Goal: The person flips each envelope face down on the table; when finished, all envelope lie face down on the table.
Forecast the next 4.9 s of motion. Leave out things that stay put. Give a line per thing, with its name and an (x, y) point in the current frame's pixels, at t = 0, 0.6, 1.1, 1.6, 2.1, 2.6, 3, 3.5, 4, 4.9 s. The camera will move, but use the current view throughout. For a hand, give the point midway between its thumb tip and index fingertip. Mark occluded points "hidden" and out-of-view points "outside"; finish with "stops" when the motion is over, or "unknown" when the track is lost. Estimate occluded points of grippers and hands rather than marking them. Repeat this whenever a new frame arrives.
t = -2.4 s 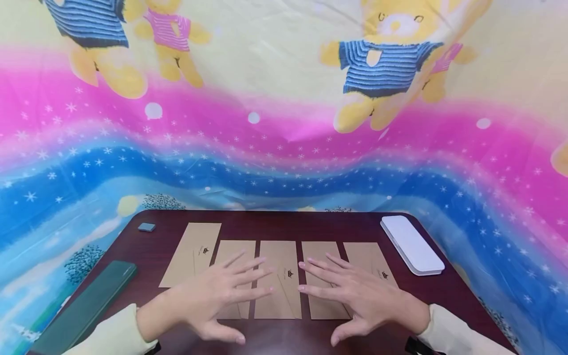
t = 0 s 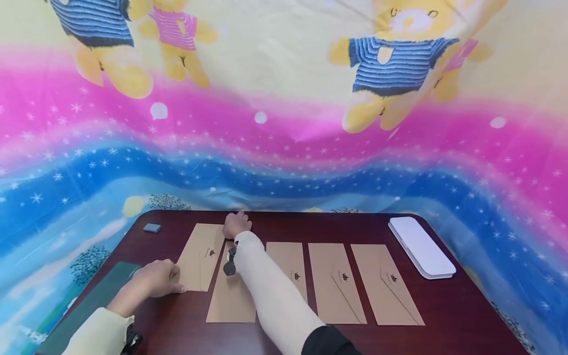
brown paper envelope: (198, 256) (200, 256) (201, 253) (200, 242) (201, 245) (197, 248) (199, 248) (199, 248) (196, 247) (196, 239)
left hand: (179, 291) (181, 290) (185, 288) (193, 280) (197, 279) (197, 256) (198, 260) (196, 260) (194, 260) (188, 256)
right hand: (230, 230) (229, 226) (224, 221) (214, 207) (211, 205) (209, 205) (206, 205) (210, 209) (211, 220) (218, 214)

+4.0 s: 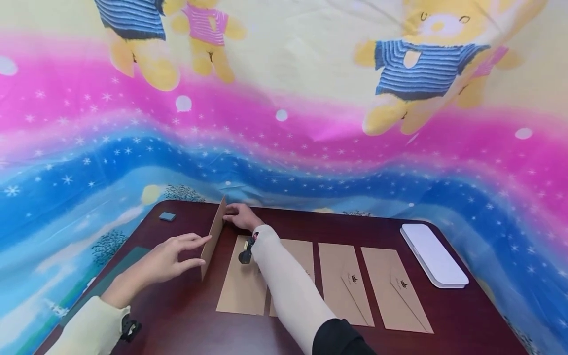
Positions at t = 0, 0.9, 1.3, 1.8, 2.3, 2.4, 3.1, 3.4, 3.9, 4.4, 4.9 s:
brown paper envelope: (213, 239) (213, 231) (210, 226) (205, 232) (206, 242) stops
left hand: (210, 251) (205, 247) (192, 244) (186, 250) (183, 271) (186, 270) (198, 258) (228, 261) (237, 293) stops
right hand: (224, 214) (232, 208) (234, 203) (231, 206) (230, 220) (231, 222) (237, 221) (266, 224) (272, 243) (276, 237) (272, 240)

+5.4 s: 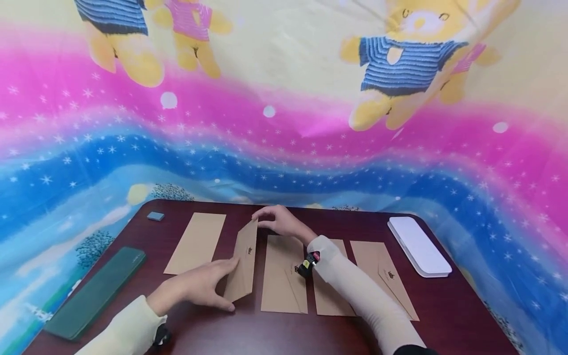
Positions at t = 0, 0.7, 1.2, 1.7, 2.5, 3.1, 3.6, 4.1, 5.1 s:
left hand: (239, 282) (242, 272) (243, 270) (241, 271) (237, 270) (225, 272) (221, 280) (222, 285) (272, 308)
right hand: (256, 223) (245, 220) (244, 220) (246, 221) (248, 233) (261, 220) (257, 232) (256, 237) (301, 242)

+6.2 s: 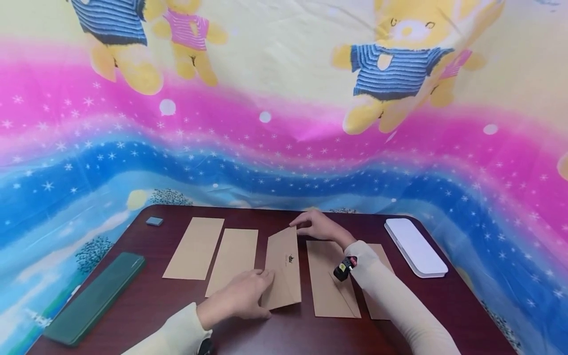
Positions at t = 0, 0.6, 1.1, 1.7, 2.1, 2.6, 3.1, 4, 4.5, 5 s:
brown paper envelope: (282, 268) (279, 264) (281, 261) (284, 263) (285, 260) (284, 254) (285, 258) (279, 265) stops
left hand: (275, 295) (284, 292) (285, 274) (295, 280) (293, 281) (280, 276) (273, 283) (261, 298) (316, 304) (319, 314)
right hand: (295, 230) (281, 222) (281, 223) (286, 228) (286, 241) (296, 226) (300, 225) (293, 236) (337, 243) (340, 247)

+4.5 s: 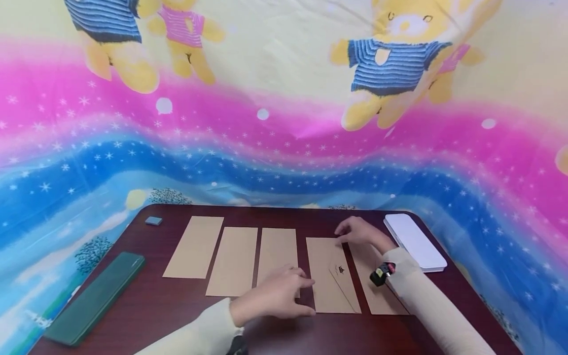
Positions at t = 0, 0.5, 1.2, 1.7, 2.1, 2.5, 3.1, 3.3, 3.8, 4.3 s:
brown paper envelope: (332, 274) (332, 274) (333, 272) (335, 267) (331, 263) stops
left hand: (316, 301) (319, 311) (321, 307) (323, 309) (332, 297) (332, 298) (349, 281) (348, 282) stops
right hand: (336, 240) (340, 244) (343, 236) (339, 227) (328, 221) (327, 220) (327, 220) (327, 221) (324, 233) (324, 236)

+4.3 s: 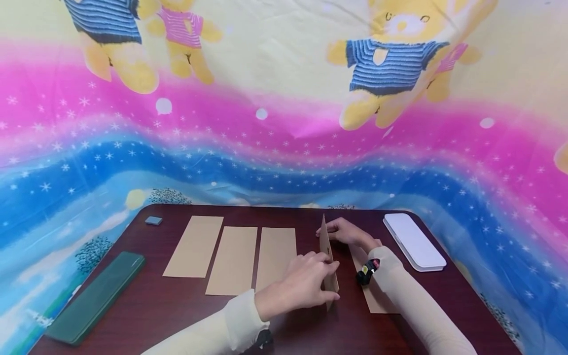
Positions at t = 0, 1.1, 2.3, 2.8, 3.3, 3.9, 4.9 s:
brown paper envelope: (373, 281) (373, 281) (373, 281) (373, 281) (370, 267) (370, 267) (367, 257)
left hand: (343, 281) (319, 290) (333, 294) (379, 309) (367, 298) (366, 299) (366, 286)
right hand: (323, 236) (336, 223) (351, 232) (380, 244) (371, 239) (378, 233) (360, 217)

